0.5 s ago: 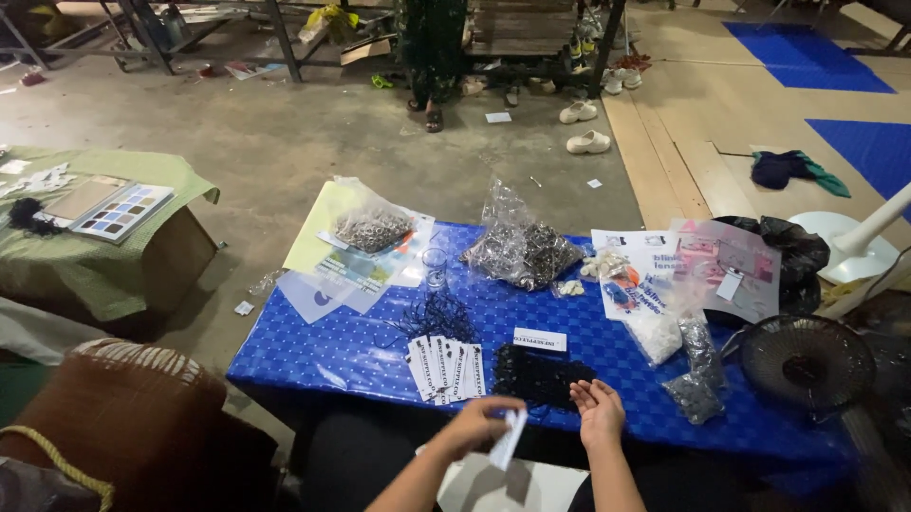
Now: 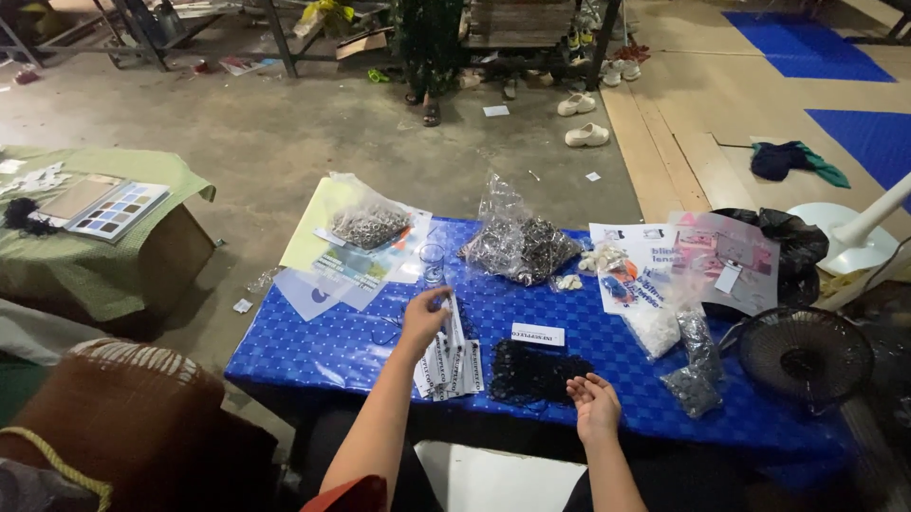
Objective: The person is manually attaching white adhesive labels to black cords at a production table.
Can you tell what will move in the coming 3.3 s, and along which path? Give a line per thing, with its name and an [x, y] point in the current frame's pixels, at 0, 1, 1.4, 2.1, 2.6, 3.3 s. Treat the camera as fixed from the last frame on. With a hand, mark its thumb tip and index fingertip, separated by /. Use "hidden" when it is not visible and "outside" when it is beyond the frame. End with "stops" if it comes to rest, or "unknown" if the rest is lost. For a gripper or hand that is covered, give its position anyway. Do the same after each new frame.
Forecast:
thin black cord: hidden hidden [520, 388] [524, 383] [534, 384] [547, 404]
left hand: [448, 312]/[454, 289] [507, 386]/[508, 386] [503, 388]/[510, 389] [511, 385]/[519, 381] [533, 387]/[534, 387] [543, 419]/[546, 415]
right hand: [583, 384]/[590, 376] [544, 390]/[537, 383] [536, 391]/[526, 386] [534, 389]/[527, 376] [536, 384]/[528, 377] [580, 377]/[578, 363]

